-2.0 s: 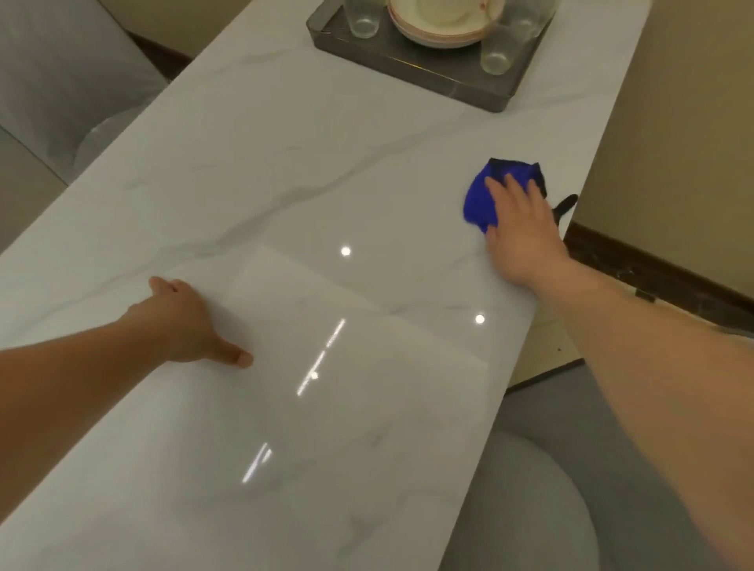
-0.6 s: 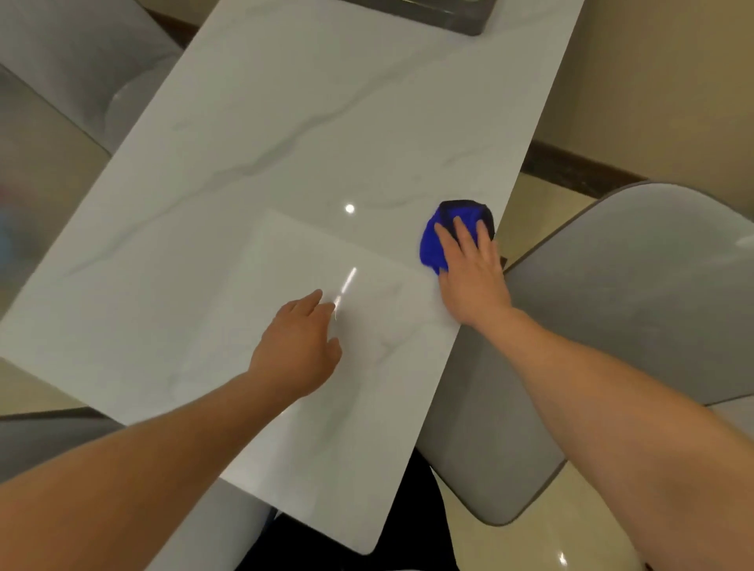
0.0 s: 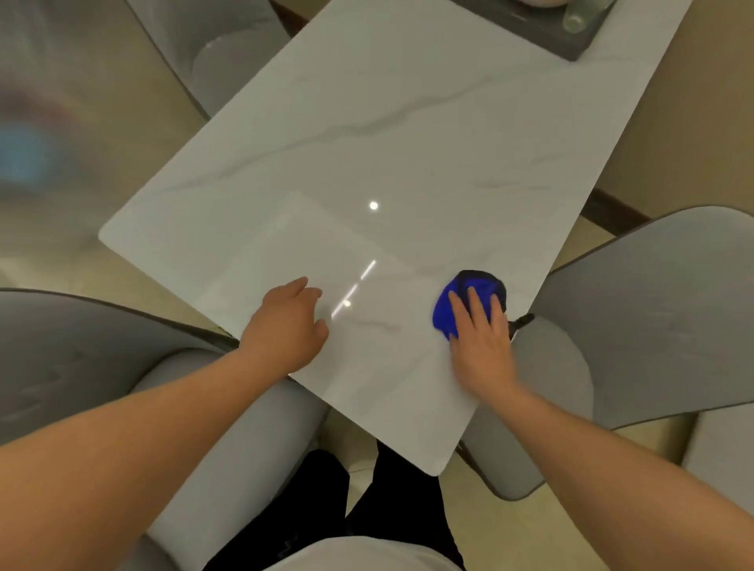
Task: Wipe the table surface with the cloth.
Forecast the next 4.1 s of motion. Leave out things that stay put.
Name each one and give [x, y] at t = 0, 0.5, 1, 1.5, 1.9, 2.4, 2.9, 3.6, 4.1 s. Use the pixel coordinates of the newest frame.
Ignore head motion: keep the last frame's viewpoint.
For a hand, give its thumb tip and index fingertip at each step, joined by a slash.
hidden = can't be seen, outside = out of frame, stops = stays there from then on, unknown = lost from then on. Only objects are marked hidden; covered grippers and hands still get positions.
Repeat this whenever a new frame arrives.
blue cloth with black trim: [470, 304] [293, 305] [206, 216] [167, 153] [175, 180] [288, 53] [345, 77] [284, 225] [313, 347]
left hand: [321, 319]/[315, 286] [192, 331]/[188, 308] [104, 336]/[97, 320] [150, 286]/[147, 274] [272, 231]/[206, 203] [285, 237]/[218, 189] [285, 234]/[219, 181] [193, 293]/[187, 266] [275, 362]/[276, 348]
right hand: [452, 337]/[455, 294] [295, 337]/[277, 299] [206, 247]/[195, 212] [163, 169]/[164, 152] [211, 198]/[176, 184] [283, 84]/[283, 55] [339, 104]/[339, 76] [282, 265]/[279, 230] [313, 398]/[296, 360]

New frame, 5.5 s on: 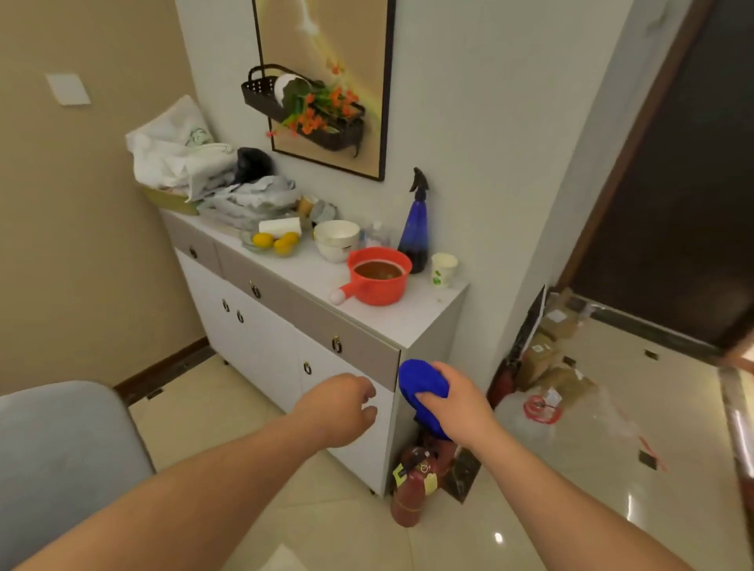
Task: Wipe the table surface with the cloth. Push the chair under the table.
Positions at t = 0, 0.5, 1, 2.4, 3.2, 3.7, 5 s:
blue cloth with black trim: [424, 392] [411, 294] [401, 299] hidden hidden hidden hidden
gray armless chair: [59, 477] [59, 477] [59, 477] [59, 477] [59, 477] [44, 484] outside
left hand: [374, 402]/[370, 387] [360, 315]/[361, 317] [378, 327]/[373, 329] outside [65, 358]/[44, 407] [79, 374]/[55, 399] outside
right hand: [418, 389]/[420, 367] [416, 295]/[410, 278] [413, 312]/[405, 293] [69, 370]/[98, 379] outside outside outside

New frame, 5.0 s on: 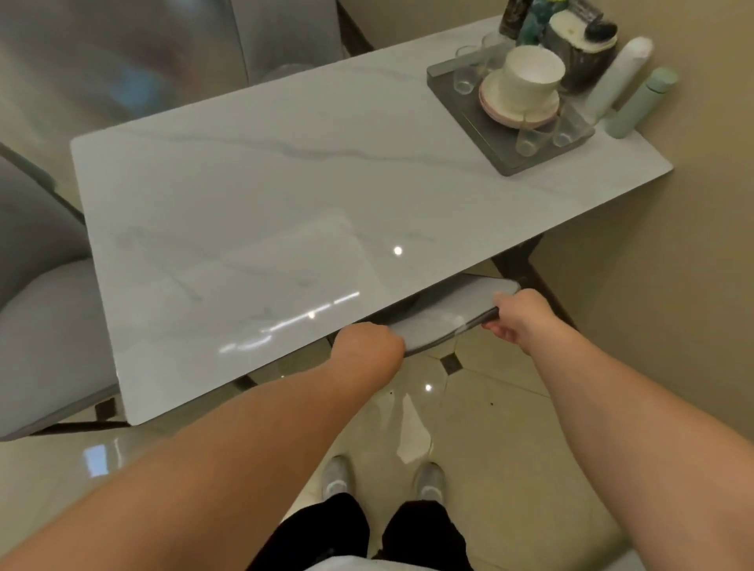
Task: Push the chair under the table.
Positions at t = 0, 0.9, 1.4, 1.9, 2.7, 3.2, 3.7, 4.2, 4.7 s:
gray curved-back armchair: [41, 294] [41, 294] [41, 294] [41, 294] [21, 262] outside outside outside outside
left hand: [379, 355]/[376, 360] [346, 323]/[332, 321] outside outside outside outside outside outside outside
right hand: [498, 297]/[497, 306] [464, 240]/[477, 229] [77, 277]/[109, 296] outside outside outside outside outside outside

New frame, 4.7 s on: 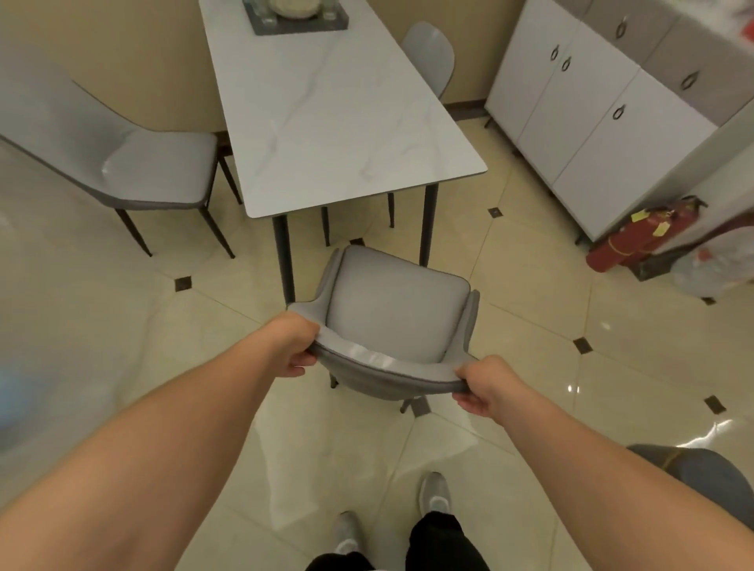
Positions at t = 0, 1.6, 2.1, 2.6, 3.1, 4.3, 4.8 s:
gray curved-back armchair: [386, 336] [392, 216] [353, 198] stops
gray armless chair: [120, 153] [120, 153] [120, 153] [120, 153] [98, 140] [140, 118] [192, 129]
left hand: [309, 331]/[311, 343] [358, 193]/[353, 206] [92, 120]/[99, 138] outside outside [29, 38]/[42, 38] [109, 81]/[117, 77]
right hand: [460, 373]/[461, 377] [440, 149]/[448, 155] [176, 75]/[191, 103] [2, 35]/[11, 39] outside [49, 79]/[55, 82] [143, 117]/[157, 124]

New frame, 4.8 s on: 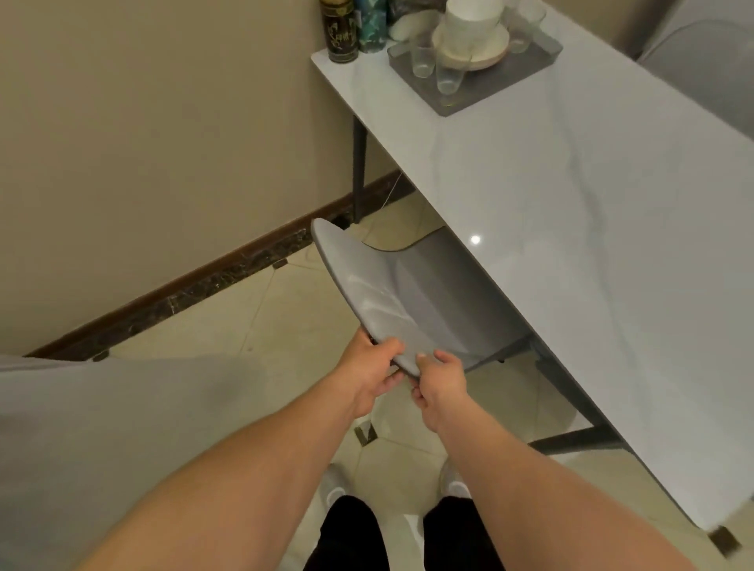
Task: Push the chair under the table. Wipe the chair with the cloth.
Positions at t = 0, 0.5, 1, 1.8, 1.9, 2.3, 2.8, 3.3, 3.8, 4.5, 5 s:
gray armless chair: [406, 294] [421, 278] [436, 263] stops
left hand: [401, 349]/[396, 326] [424, 317]/[421, 301] [511, 377]/[479, 377] outside outside outside outside outside outside outside outside
right hand: [421, 356]/[431, 353] [466, 335]/[473, 333] [585, 393]/[582, 409] outside outside outside outside outside outside outside outside

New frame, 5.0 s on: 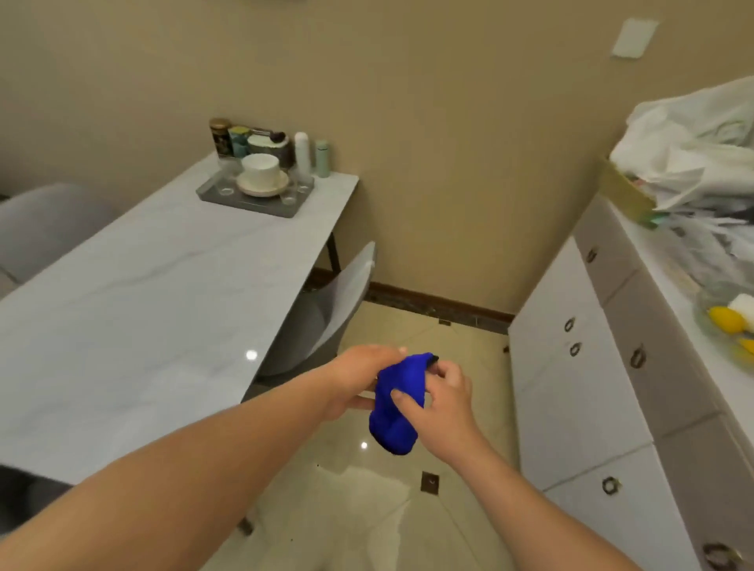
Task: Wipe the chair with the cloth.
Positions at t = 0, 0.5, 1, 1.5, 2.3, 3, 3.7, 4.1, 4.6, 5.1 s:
blue cloth with black trim: [397, 398] [373, 321] [361, 275] [380, 251] [334, 333] [345, 292] [319, 362] hidden hidden hidden
gray armless chair: [320, 324] [320, 324] [329, 298] [331, 302] [333, 306] [349, 319] [351, 311] [350, 329] [342, 320] [340, 321]
left hand: [406, 349]/[411, 366] [354, 280]/[359, 302] [367, 289]/[354, 288] [366, 292]/[354, 292] [352, 317]/[340, 325] [317, 341]/[323, 347] [324, 349]/[323, 349] [323, 345]/[320, 343] [324, 345]/[323, 344] [328, 347]/[328, 348]
right hand: [394, 391]/[395, 381] [361, 292]/[376, 284] [375, 269]/[365, 259] [393, 248]/[386, 240] [339, 313]/[333, 325] [345, 282]/[340, 281] [320, 340]/[318, 347] [320, 327]/[319, 324] [316, 359]/[321, 359] [312, 349]/[310, 348]

